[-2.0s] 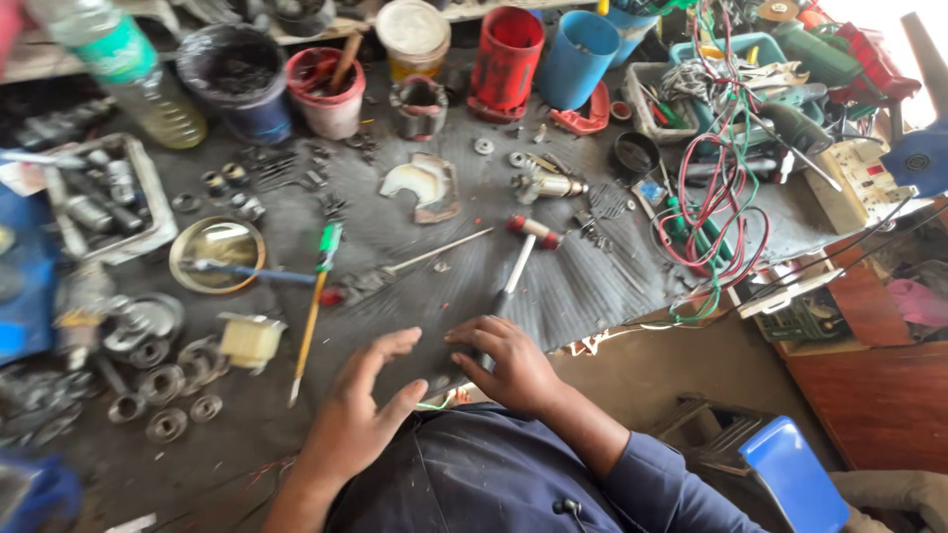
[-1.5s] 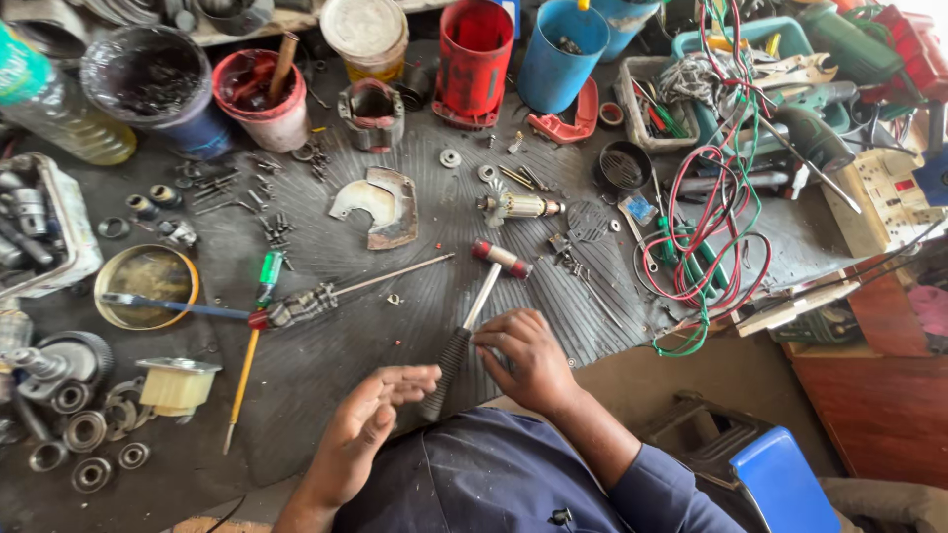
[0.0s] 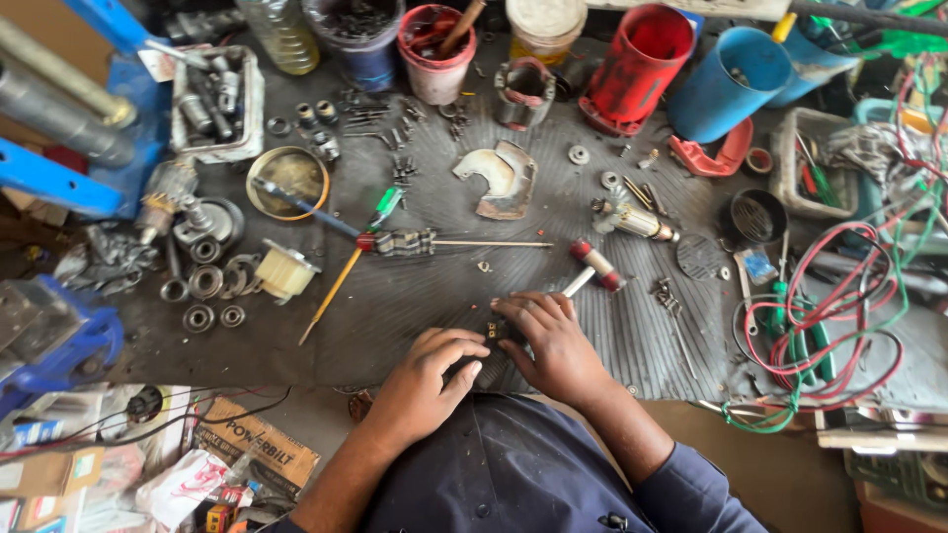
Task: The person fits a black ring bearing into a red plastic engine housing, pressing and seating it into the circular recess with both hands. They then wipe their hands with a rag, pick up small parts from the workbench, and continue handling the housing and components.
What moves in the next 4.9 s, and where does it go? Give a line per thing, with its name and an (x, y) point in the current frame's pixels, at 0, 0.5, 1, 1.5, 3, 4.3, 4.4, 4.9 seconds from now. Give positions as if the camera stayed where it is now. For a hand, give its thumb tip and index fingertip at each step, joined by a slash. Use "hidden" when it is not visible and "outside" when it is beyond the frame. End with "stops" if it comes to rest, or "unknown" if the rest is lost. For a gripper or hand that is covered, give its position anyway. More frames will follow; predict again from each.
small black switch part: (495, 326) (501, 310) stops
left hand: (476, 366)/(481, 352) (476, 379)/(481, 365) (515, 372)/(519, 361) (504, 366)/(508, 354) outside outside outside outside
right hand: (506, 345)/(496, 304) (509, 346)/(505, 323) (662, 291)/(676, 280) (756, 149)/(783, 116) outside outside outside outside

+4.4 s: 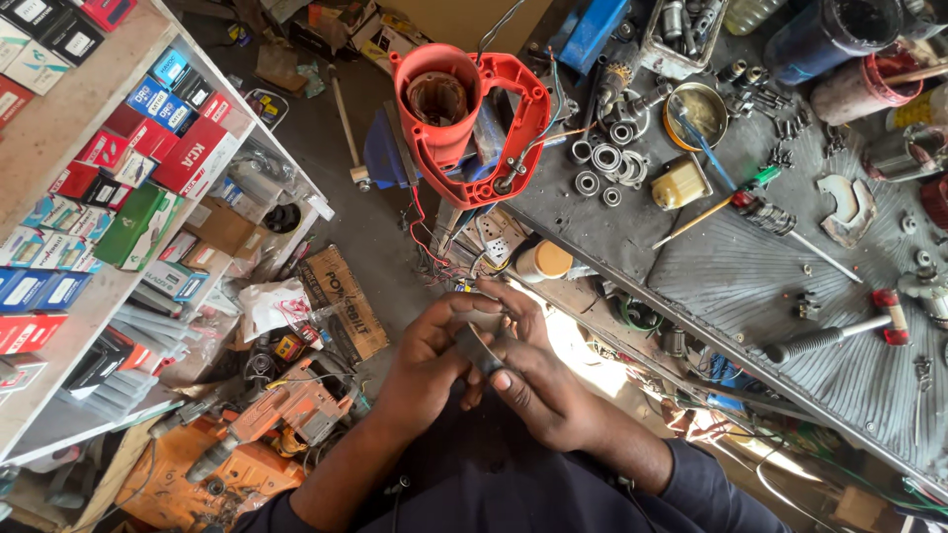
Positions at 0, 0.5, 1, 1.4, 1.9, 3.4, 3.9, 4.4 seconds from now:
black tape roll (ring): (481, 349) (482, 358) (494, 328) (507, 329) (508, 341) (511, 355) (515, 355) (528, 336)
left hand: (484, 336)/(498, 306) (475, 345)/(478, 317) (474, 345)/(470, 321) (493, 351)/(487, 332) (491, 356)/(488, 349) (490, 360)/(489, 343) (502, 354)/(495, 341) (507, 351)/(506, 330)
right hand: (497, 381)/(476, 378) (498, 387)/(476, 380) (500, 362)/(481, 327) (495, 362)/(488, 336) (495, 371)/(486, 350) (496, 388)/(488, 363) (503, 379)/(492, 356) (510, 366)/(512, 345)

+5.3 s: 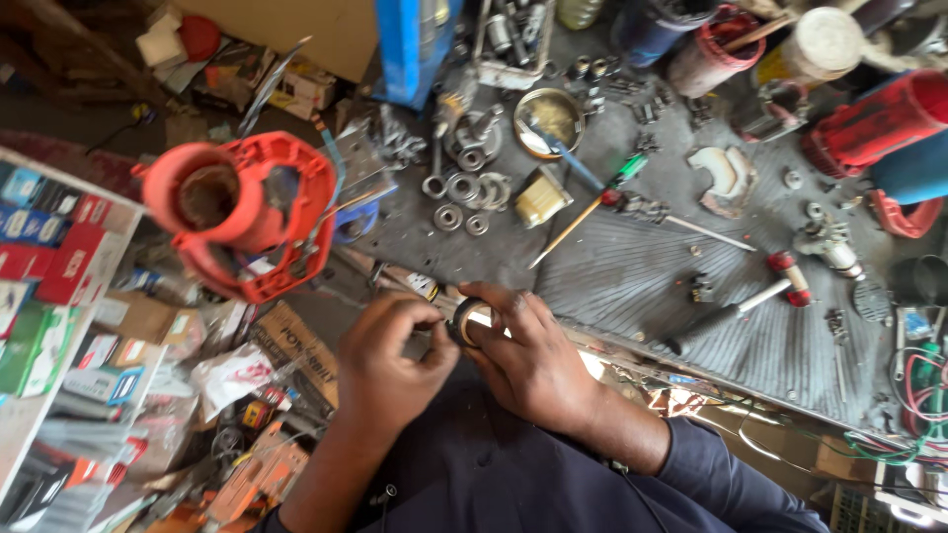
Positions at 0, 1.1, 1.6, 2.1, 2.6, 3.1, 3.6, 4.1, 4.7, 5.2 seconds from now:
black tape roll (ring): (471, 321) (456, 332) (348, 386) (343, 409) (266, 258) outside outside outside outside outside
thin black wire: (270, 86) (270, 86) (270, 86) (270, 86) (270, 86) (283, 53) (258, 54) (294, 176) (337, 124) (350, 134)
thin dark wire with bare tip: (281, 68) (281, 68) (281, 68) (281, 68) (281, 68) (276, 54) (249, 56) (255, 44) (265, 28) (303, 28)
left hand: (444, 321)/(435, 309) (424, 347)/(422, 334) (322, 404)/(301, 400) (298, 409)/(327, 404) (259, 304)/(316, 273) (278, 67)/outside (241, 57)/outside (208, 52)/(172, 17) (245, 35)/(213, 11) (298, 35)/(249, 0)
right hand: (472, 357)/(466, 330) (462, 370)/(443, 349) (358, 430)/(341, 402) (354, 449)/(342, 437) (370, 296)/(383, 270) (273, 45)/(269, 45) (269, 54)/(268, 49) (310, 150)/(310, 161) (372, 102)/(365, 100) (387, 127)/(386, 106)

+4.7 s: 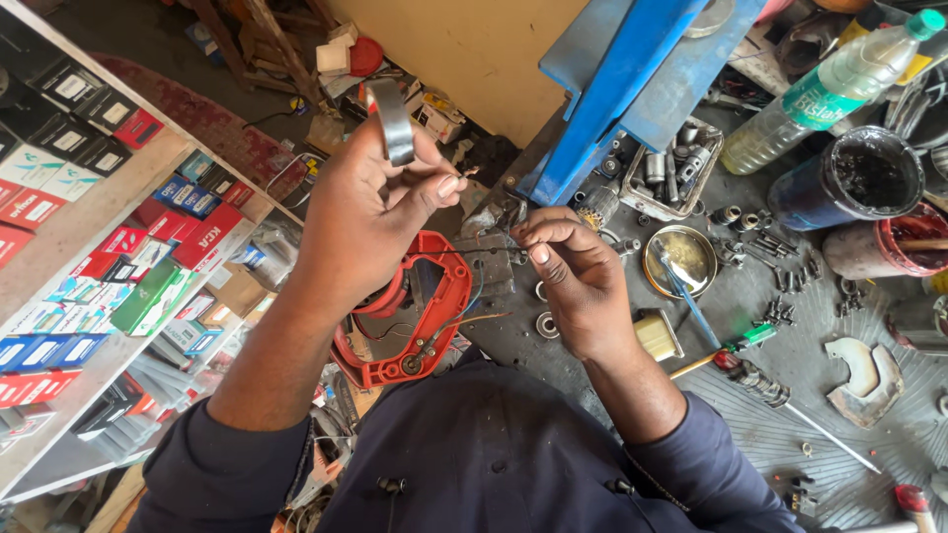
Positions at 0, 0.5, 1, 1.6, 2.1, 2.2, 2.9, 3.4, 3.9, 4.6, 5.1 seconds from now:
black tape roll (ring): (390, 121) (437, 118) (526, 170) (429, 298) (365, 263) (402, 268) (413, 267) (405, 258) (444, 270) (436, 305) (389, 310)
thin black wire: (489, 249) (496, 259) (480, 330) (471, 298) (462, 260) (467, 269) (479, 272) (473, 283) (493, 298) hidden hidden
thin dark wire with bare tip: (465, 173) (501, 188) (475, 193) (442, 199) stops
left hand: (449, 181)/(431, 158) (494, 191)/(466, 161) (539, 223)/(523, 182) (471, 347)/(452, 325) (402, 299)/(387, 276) (408, 300)/(395, 272) (419, 296)/(412, 267) (419, 291)/(407, 255) (445, 299)/(440, 265) (426, 312)/(441, 292) (401, 339)/(369, 330)
right hand: (533, 251)/(527, 246) (537, 273)/(544, 257) (500, 360)/(504, 349) (510, 322)/(480, 305) (490, 301)/(481, 284) (491, 299)/(486, 278) (508, 297)/(516, 286) (496, 324)/(506, 307) (516, 331)/(533, 295) (531, 330)/(551, 287) (484, 226)/(478, 202)

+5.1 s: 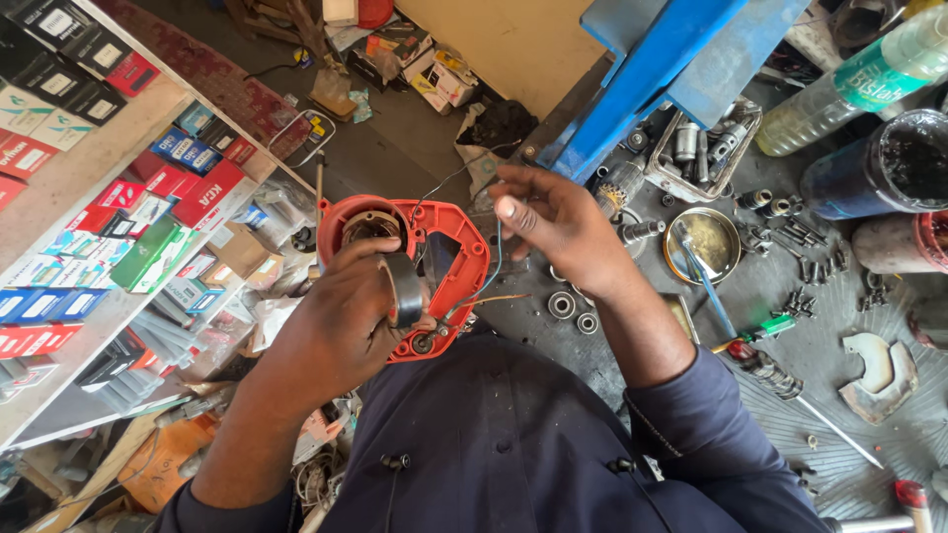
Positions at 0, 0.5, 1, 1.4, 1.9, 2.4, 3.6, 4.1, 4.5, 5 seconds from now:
black tape roll (ring): (401, 289) (390, 270) (413, 256) (393, 272) (386, 283) (385, 291) (408, 300) (418, 299) (432, 310) (439, 371)
thin blue wire: (498, 252) (490, 268) (482, 259) (460, 272) (448, 304) (455, 310) (440, 331) (452, 332) (464, 325) (467, 327)
thin black wire: hidden hidden (499, 301) (461, 298) (444, 311) (450, 317) hidden hidden hidden hidden
left hand: (413, 319)/(381, 309) (437, 304)/(408, 283) (442, 278)/(453, 256) (419, 291)/(440, 265) (427, 317)/(435, 295) (423, 312)/(440, 297) (425, 351)/(432, 334) (448, 367)/(444, 331) (456, 344)/(441, 330) (430, 361)/(423, 359)
right hand: (505, 202)/(498, 174) (506, 207)/(530, 191) (516, 236)/(521, 217) (484, 283)/(489, 264) (452, 329)/(467, 313) (455, 328)/(468, 316) (448, 330)/(430, 342) (488, 337)/(458, 330) (487, 346)/(466, 326) (459, 388)/(459, 359)

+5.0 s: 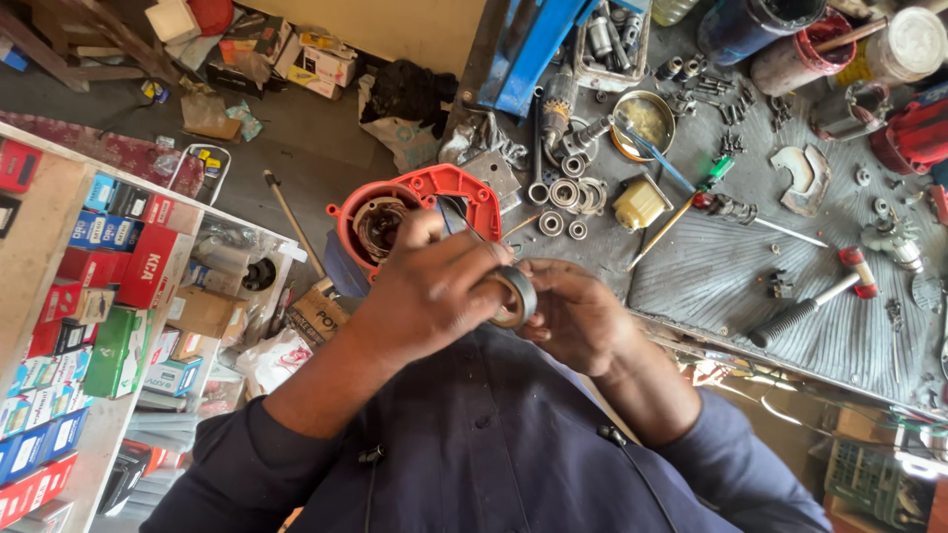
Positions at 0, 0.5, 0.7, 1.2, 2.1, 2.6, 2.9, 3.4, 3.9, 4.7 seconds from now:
black tape roll (ring): (510, 296) (498, 289) (500, 296) (494, 289) (498, 291) (502, 299) (499, 295) (497, 293) (493, 291) (428, 248)
thin blue wire: (516, 251) (515, 254) (515, 256) (517, 255) (517, 259) (515, 263) (515, 261) (517, 263) (518, 263) (491, 245)
left hand: (498, 292)/(492, 293) (492, 292)/(485, 290) (490, 298)/(486, 299) (493, 296)/(484, 294) (490, 302)/(486, 295) (497, 304)/(488, 305) (494, 304)/(487, 300) (497, 300)/(485, 299) (501, 298)/(483, 292) (468, 240)/(481, 221)
right hand: (520, 310)/(506, 289) (520, 297)/(527, 285) (524, 300)/(529, 285) (516, 314)/(541, 280) (526, 315)/(538, 281) (504, 322)/(502, 305) (521, 312)/(537, 286) (513, 316)/(507, 303) (523, 301)/(533, 289) (481, 272)/(495, 257)

